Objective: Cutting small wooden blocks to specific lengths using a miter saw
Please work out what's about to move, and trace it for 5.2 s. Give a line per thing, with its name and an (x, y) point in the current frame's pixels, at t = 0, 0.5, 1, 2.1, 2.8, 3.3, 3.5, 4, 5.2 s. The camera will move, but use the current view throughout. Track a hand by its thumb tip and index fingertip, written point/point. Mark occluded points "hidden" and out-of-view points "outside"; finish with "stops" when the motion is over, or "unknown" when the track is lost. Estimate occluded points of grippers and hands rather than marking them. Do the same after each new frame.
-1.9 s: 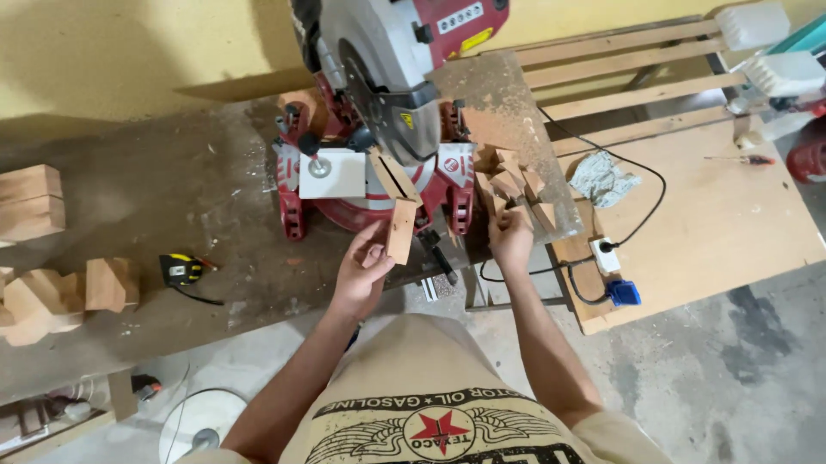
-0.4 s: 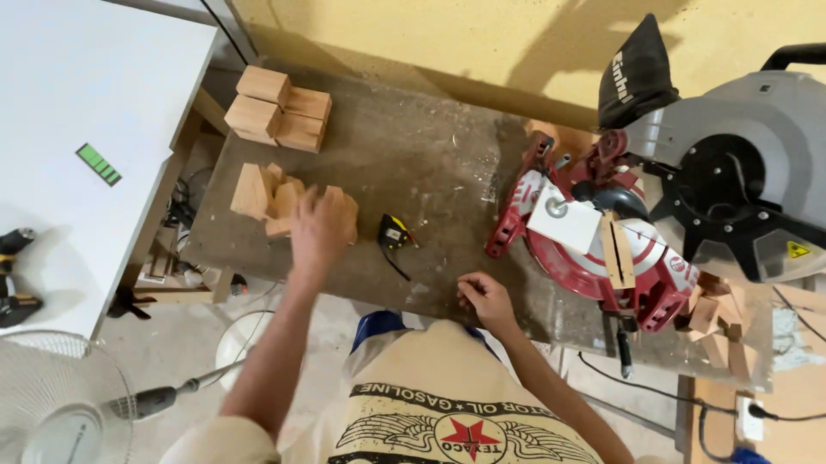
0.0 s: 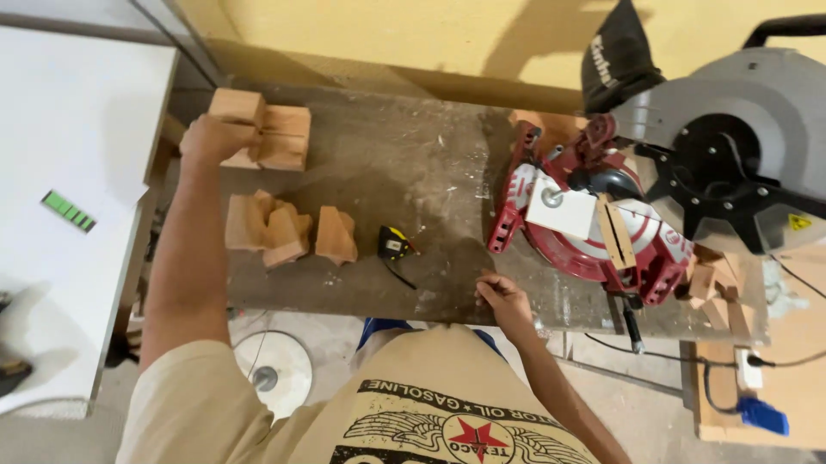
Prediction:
rectangular wooden block: (236, 142) (458, 200) (658, 286) (672, 314) (688, 327) (678, 301) (682, 300) (691, 303) (693, 304)
left hand: (261, 143)/(221, 138) (439, 231)/(434, 161) (603, 283)/(589, 253) (630, 285)/(616, 276) (645, 328)/(643, 292) (635, 304)/(664, 289) (644, 311)/(662, 291) (620, 299)/(648, 284) (647, 287)/(634, 266)
right hand: (481, 284)/(479, 281) (498, 270)/(495, 265) (643, 300)/(625, 279) (665, 307)/(637, 296) (655, 306)/(628, 304) (681, 293)/(642, 280) (668, 300)/(645, 278) (681, 302)/(661, 276) (677, 308)/(668, 278)

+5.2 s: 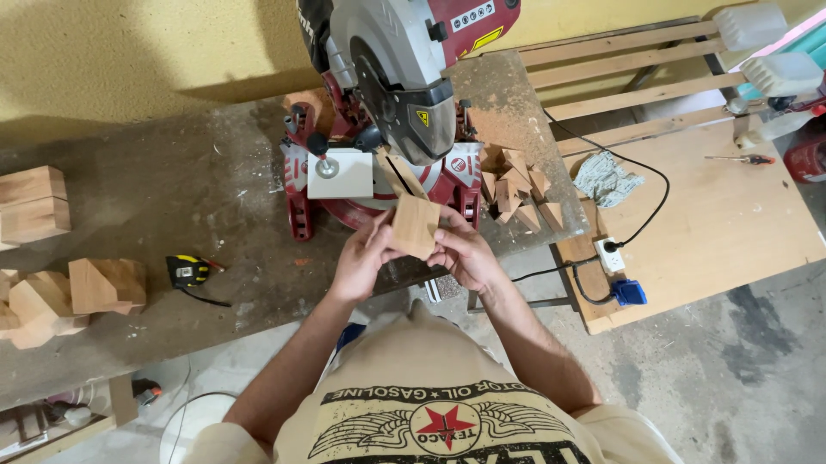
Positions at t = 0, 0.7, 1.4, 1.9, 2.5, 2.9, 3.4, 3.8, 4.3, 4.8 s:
rectangular wooden block: (414, 226) (411, 230) (413, 221) (413, 218) (408, 201) (390, 172) (392, 170) (372, 245) (345, 266) (343, 261)
left hand: (391, 224)/(392, 207) (393, 217)/(389, 209) (396, 222)/(390, 216) (401, 232)/(390, 208) (402, 221)/(411, 210) (374, 200)/(369, 180) (374, 205)/(382, 192) (365, 247)/(349, 237) (331, 266)/(324, 257) (323, 266)/(320, 255)
right hand: (436, 232)/(430, 207) (437, 223)/(428, 224) (455, 199)/(427, 226) (430, 225)/(427, 207) (418, 208)/(421, 199) (388, 179)/(399, 178) (383, 190)/(403, 171) (396, 215)/(395, 222) (390, 230)/(388, 230) (374, 197)/(369, 191)

